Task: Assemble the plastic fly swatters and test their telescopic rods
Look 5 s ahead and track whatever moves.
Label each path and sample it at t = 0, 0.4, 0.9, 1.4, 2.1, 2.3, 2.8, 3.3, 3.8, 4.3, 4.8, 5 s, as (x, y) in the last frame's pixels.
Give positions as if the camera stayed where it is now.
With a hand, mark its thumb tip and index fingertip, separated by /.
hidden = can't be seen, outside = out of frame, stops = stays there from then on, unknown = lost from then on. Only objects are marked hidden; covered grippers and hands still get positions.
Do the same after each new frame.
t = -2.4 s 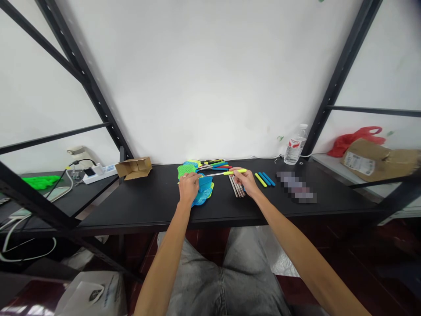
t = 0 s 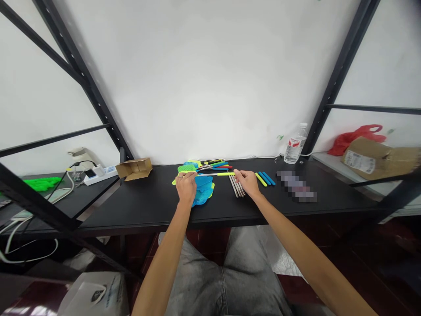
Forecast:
yellow fly swatter with metal rod: (203, 176) (206, 175) (199, 166) (202, 167) (198, 168) stops
silver telescopic rod: (234, 186) (234, 186) (234, 186) (234, 186) (234, 186) (234, 186) (234, 186) (232, 185) (228, 183) (219, 173) (202, 167) (207, 171)
blue plastic handle grip: hidden hidden hidden hidden (244, 182) (244, 182) (244, 184) (243, 173) (238, 172) (236, 172) (231, 173) (231, 175)
left hand: (193, 176)/(198, 174) (200, 177)/(202, 174) (193, 167)/(194, 166) (195, 169)/(194, 169) (200, 183)/(198, 180) (216, 177)/(214, 178) (232, 181)/(228, 181) (232, 183)/(227, 180) (231, 183)/(226, 182) (222, 175)/(221, 178) (206, 166)/(205, 167) (210, 170)/(209, 174)
right hand: (236, 170)/(236, 181) (238, 168)/(236, 179) (241, 167)/(235, 173) (243, 167)/(236, 172) (254, 169)/(252, 168) (261, 171)/(262, 170) (244, 178)/(249, 180) (242, 173)/(245, 174) (239, 171)/(240, 172) (236, 173)/(234, 168) (231, 174)/(228, 172) (231, 176)/(228, 174)

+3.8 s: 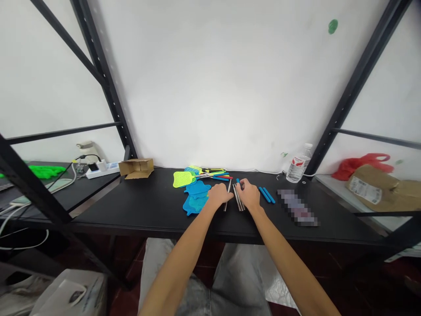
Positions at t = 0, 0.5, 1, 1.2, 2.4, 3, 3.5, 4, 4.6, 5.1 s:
silver telescopic rod: (228, 194) (220, 184) (203, 176) (208, 180) (208, 181) (208, 179) (209, 182) (208, 180) (206, 177) (204, 178)
blue plastic handle grip: (239, 184) (236, 183) (232, 185) (231, 186) (231, 187) (232, 186) (232, 189) (231, 186) (229, 180) (228, 180)
left hand: (231, 194)/(226, 193) (222, 186)/(221, 188) (207, 174)/(206, 175) (211, 179)/(209, 183) (208, 178)/(207, 180) (208, 178)/(209, 183) (207, 177)/(207, 187) (205, 177)/(206, 184) (203, 175)/(204, 176) (204, 176)/(205, 176)
right hand: (239, 184)/(240, 184) (237, 185)/(236, 180) (231, 185)/(229, 183) (231, 188)/(229, 185) (231, 188)/(227, 185) (232, 187)/(228, 184) (232, 184)/(229, 185) (234, 182)/(233, 183) (237, 182)/(237, 177) (237, 182)/(237, 178)

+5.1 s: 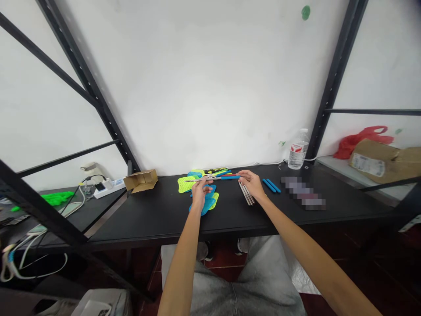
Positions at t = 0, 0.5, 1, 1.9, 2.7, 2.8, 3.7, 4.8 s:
silver telescopic rod: (207, 179) (209, 179) (208, 180) (209, 179) (210, 180) (211, 180) (220, 174) (217, 173)
blue mesh swatter head: (210, 193) (210, 193) (210, 193) (210, 193) (210, 193) (210, 193) (207, 190) (191, 173)
left hand: (206, 177)/(208, 177) (209, 178)/(212, 180) (208, 177)/(210, 179) (211, 179)/(214, 181) (214, 179)/(217, 181) (214, 180)/(217, 182) (214, 195)/(205, 189) (193, 179)/(190, 178)
right hand: (240, 178)/(239, 174) (237, 178)/(236, 178) (235, 182)/(234, 179) (236, 181)/(235, 185) (236, 180)/(240, 192) (236, 180)/(239, 193) (236, 178)/(235, 181) (238, 178)/(236, 181)

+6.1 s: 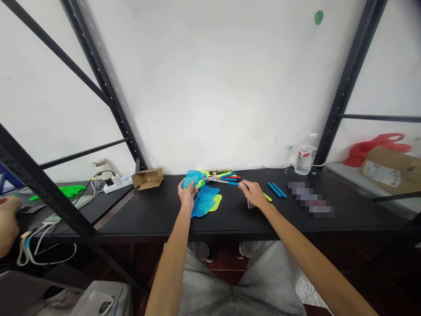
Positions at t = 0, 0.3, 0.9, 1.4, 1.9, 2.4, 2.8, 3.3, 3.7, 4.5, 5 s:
left hand: (194, 181)/(184, 179) (194, 181)/(184, 179) (194, 181)/(183, 179) (195, 181)/(183, 178) (195, 181)/(184, 177) (196, 181)/(185, 177) (198, 182)/(186, 177) (198, 182)/(187, 176) (199, 182)/(188, 176) (202, 183)/(191, 175) (202, 183)/(192, 176)

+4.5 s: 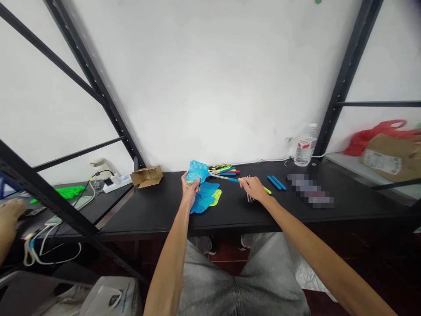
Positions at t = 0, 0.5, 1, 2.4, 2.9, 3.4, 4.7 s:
silver telescopic rod: (220, 176) (220, 176) (217, 176) (211, 174) stops
blue plastic handle grip: (237, 181) (237, 180) (235, 179) (225, 173) (226, 174) hidden (228, 174)
blue mesh swatter head: (197, 171) (198, 172) (196, 172) (193, 177) (192, 180) (195, 176) (193, 172)
left hand: (201, 179)/(189, 171) (201, 179)/(191, 172) (199, 178)/(188, 172) (195, 179)/(183, 179) (204, 179)/(204, 178) (214, 179)/(213, 178) (205, 174)/(204, 174)
right hand: (240, 179)/(242, 189) (239, 179)/(239, 186) (236, 179)/(235, 180) (240, 175)/(237, 178) (239, 176)/(237, 180) (225, 181)/(220, 174) (230, 175)/(229, 166)

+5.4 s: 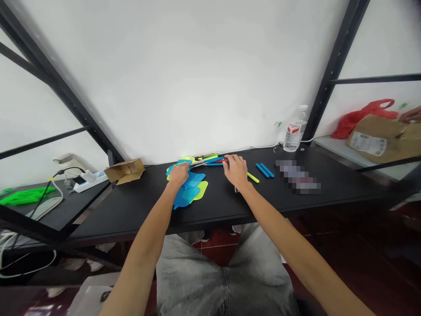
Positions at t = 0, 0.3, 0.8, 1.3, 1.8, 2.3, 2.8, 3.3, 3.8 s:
silver telescopic rod: hidden (233, 182) (233, 182) (233, 182) (228, 183) (223, 184) (215, 183) (213, 179) (203, 177)
blue plastic handle grip: (262, 170) (262, 170) (261, 169) (259, 168) (258, 167) (257, 167) (259, 162) (253, 163) (261, 158)
left hand: (188, 169)/(190, 164) (189, 170)/(186, 164) (198, 184)/(193, 180) (229, 177)/(222, 179) (234, 181)/(228, 178) (231, 182)/(227, 177) (224, 175)/(224, 185) (221, 175)/(222, 179) (215, 169)/(214, 173)
right hand: (226, 162)/(225, 157) (229, 160)/(229, 155) (249, 163)/(247, 163) (256, 169)/(256, 166) (260, 168)/(260, 164) (259, 168)/(259, 166) (262, 164)/(260, 161) (257, 164)/(255, 162) (267, 160)/(263, 156)

